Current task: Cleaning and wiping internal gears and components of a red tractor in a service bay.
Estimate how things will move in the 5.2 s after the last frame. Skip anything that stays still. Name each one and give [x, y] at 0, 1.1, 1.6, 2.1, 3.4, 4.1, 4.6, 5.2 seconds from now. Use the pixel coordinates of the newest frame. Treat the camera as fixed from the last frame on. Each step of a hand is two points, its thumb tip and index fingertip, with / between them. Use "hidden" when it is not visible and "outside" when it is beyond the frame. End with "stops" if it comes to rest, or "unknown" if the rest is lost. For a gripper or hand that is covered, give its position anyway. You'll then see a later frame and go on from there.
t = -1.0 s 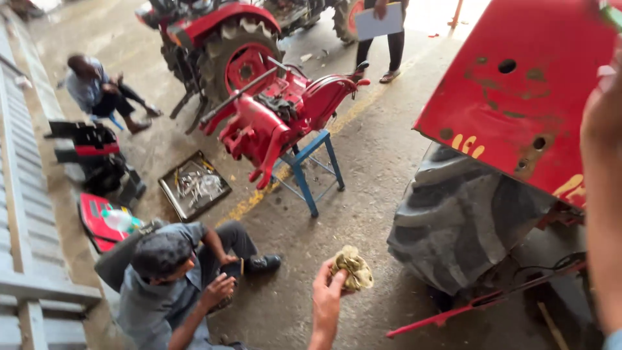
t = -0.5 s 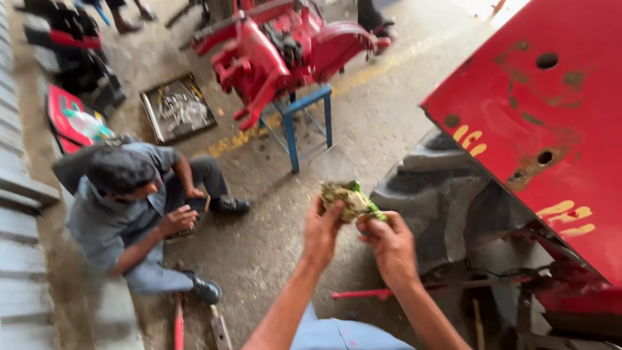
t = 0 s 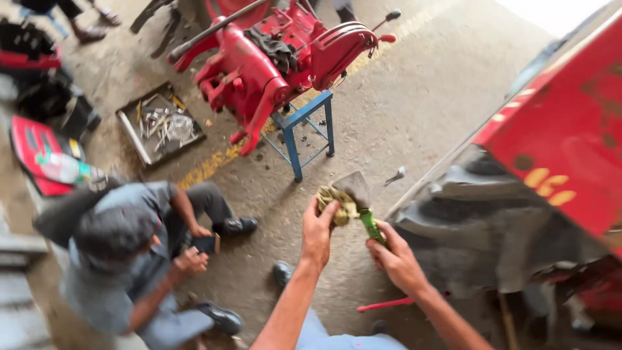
crumpled yellowish rag: [337, 204] [276, 71] hidden hidden [295, 55] outside outside outside
green-handled metal scraper: [363, 207] [299, 115] [297, 112] [309, 101] [318, 103] [422, 26] [491, 31] outside
left hand: [338, 204]/[337, 195] [272, 74]/[278, 66] [294, 74]/[294, 74] [294, 72]/[293, 70] [290, 55]/[296, 53] outside outside outside
right hand: [371, 243]/[369, 221] [304, 120]/[304, 118] [295, 119]/[298, 118] [307, 105]/[309, 102] [326, 110]/[324, 110] [428, 40]/[424, 37] [500, 30]/[491, 29] outside

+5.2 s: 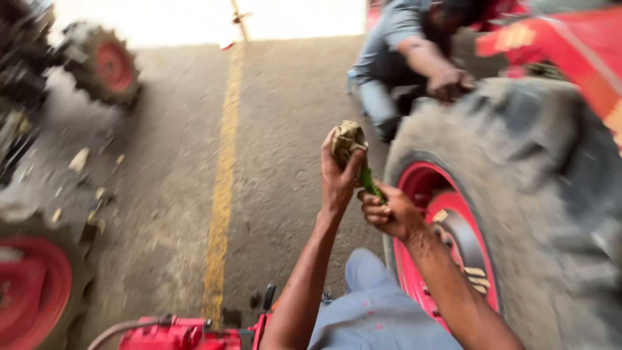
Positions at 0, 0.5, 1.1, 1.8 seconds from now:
crumpled yellowish rag: [348, 141] [241, 112] [171, 184] [56, 255]
green-handled metal scraper: [364, 175] [255, 100] [161, 181] [80, 226]
left hand: [351, 149]/[336, 129] [243, 102]/[249, 102] [159, 179]/[158, 184] [45, 259]/[60, 256]
right hand: [375, 183]/[360, 186] [269, 108]/[277, 117] [177, 172]/[179, 174] [84, 210]/[91, 211]

